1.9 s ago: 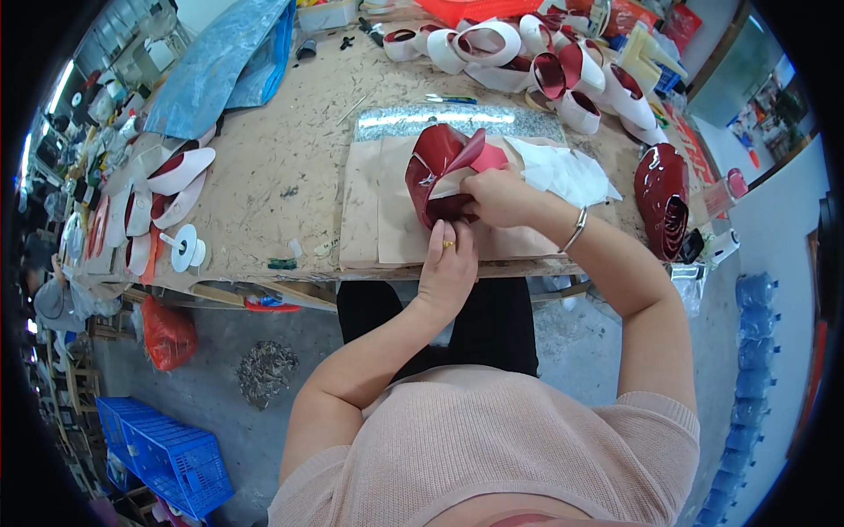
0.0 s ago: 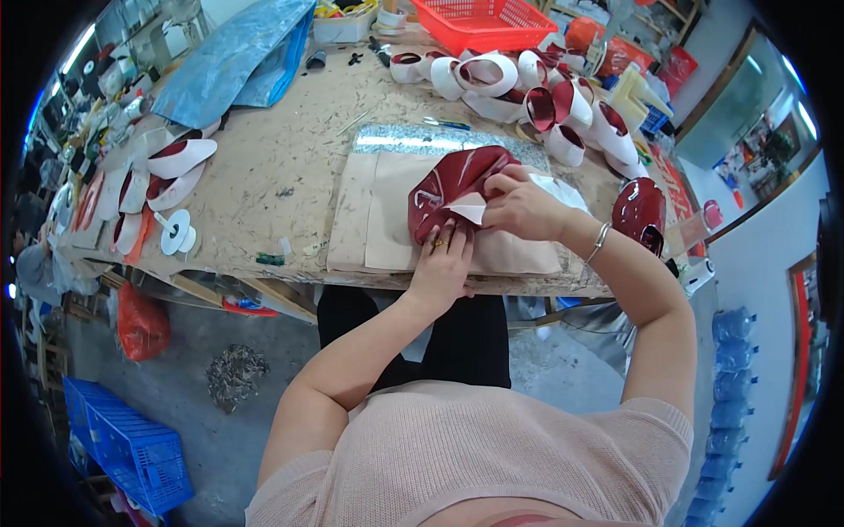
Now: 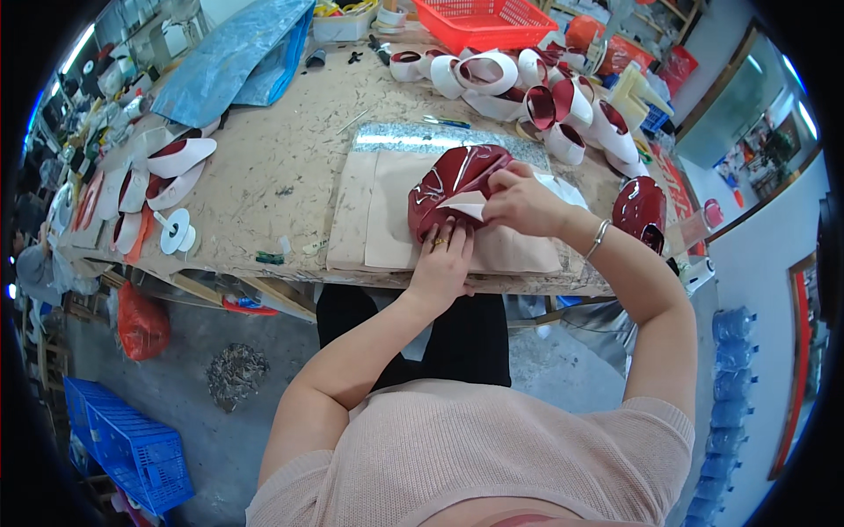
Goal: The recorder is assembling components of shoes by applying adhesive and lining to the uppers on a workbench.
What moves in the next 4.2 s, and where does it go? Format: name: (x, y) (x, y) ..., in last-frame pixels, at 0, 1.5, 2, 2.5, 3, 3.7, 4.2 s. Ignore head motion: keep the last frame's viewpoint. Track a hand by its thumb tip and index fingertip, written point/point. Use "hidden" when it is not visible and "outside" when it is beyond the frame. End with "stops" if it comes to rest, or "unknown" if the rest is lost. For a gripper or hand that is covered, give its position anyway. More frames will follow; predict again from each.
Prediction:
glossy dark red shoe upper with beige lining patch: (452, 188) (378, 152) (345, 175) (353, 164) (370, 158) (362, 173) (344, 195)
left hand: (467, 292)/(469, 228) (384, 237)/(385, 224) (415, 265)/(399, 232) (420, 262)/(397, 223) (419, 266)/(397, 220) (397, 229)/(393, 203) (397, 210)/(392, 199)
right hand: (494, 226)/(493, 217) (416, 239)/(414, 223) (385, 221)/(382, 208) (389, 203)/(390, 200) (401, 200)/(394, 190) (424, 237)/(419, 227) (401, 179)/(383, 184)

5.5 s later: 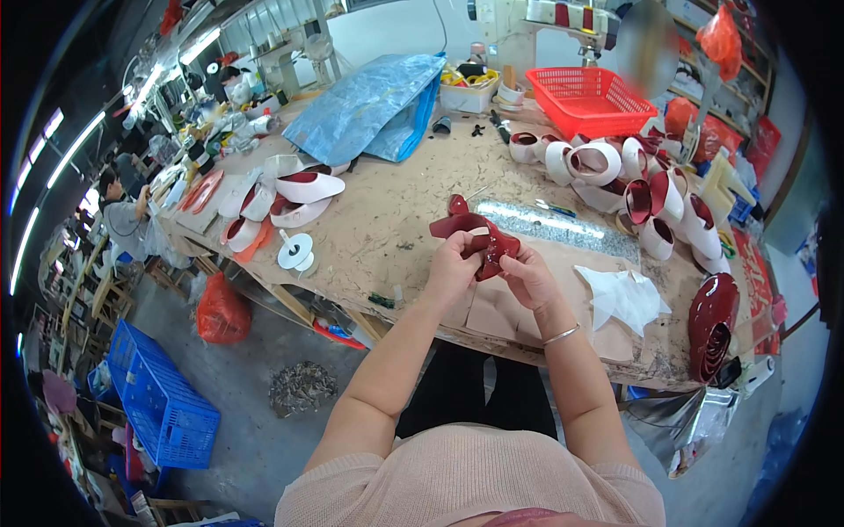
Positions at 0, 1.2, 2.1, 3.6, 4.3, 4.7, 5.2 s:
glossy dark red shoe upper with beige lining patch: (476, 237) (480, 170) (504, 221) (544, 239) (495, 234) (503, 234) (489, 239)
left hand: (483, 250)/(481, 244) (494, 261)/(494, 251) (469, 286)/(478, 272) (509, 295)/(507, 290) (504, 318)/(508, 281) (518, 325)/(514, 281) (512, 323)/(500, 276)
right hand: (502, 259)/(491, 237) (518, 268)/(515, 251) (505, 288)/(505, 276) (528, 314)/(530, 288) (526, 301)/(528, 296) (538, 295)/(539, 293) (537, 300)/(540, 296)

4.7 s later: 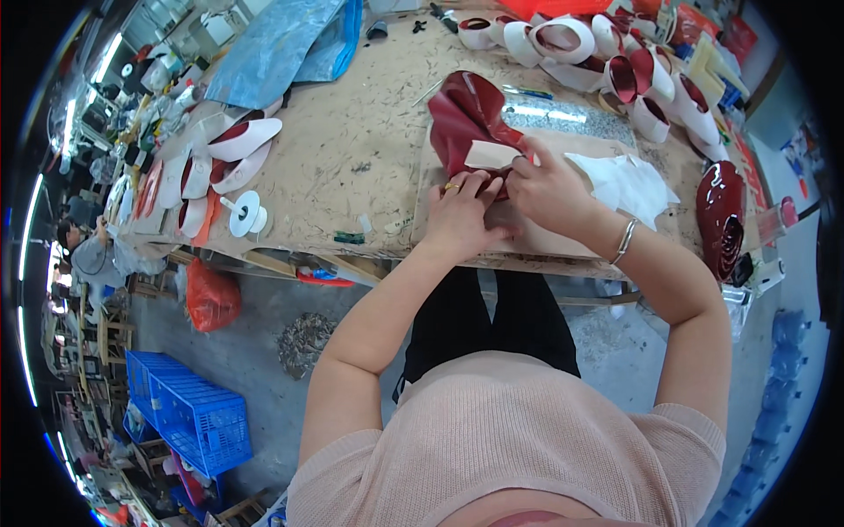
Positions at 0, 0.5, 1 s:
glossy dark red shoe upper with beige lining patch: (471, 129) (456, 138) (470, 138)
left hand: (510, 231)/(496, 180) (503, 229)/(478, 178) (499, 215)/(477, 172)

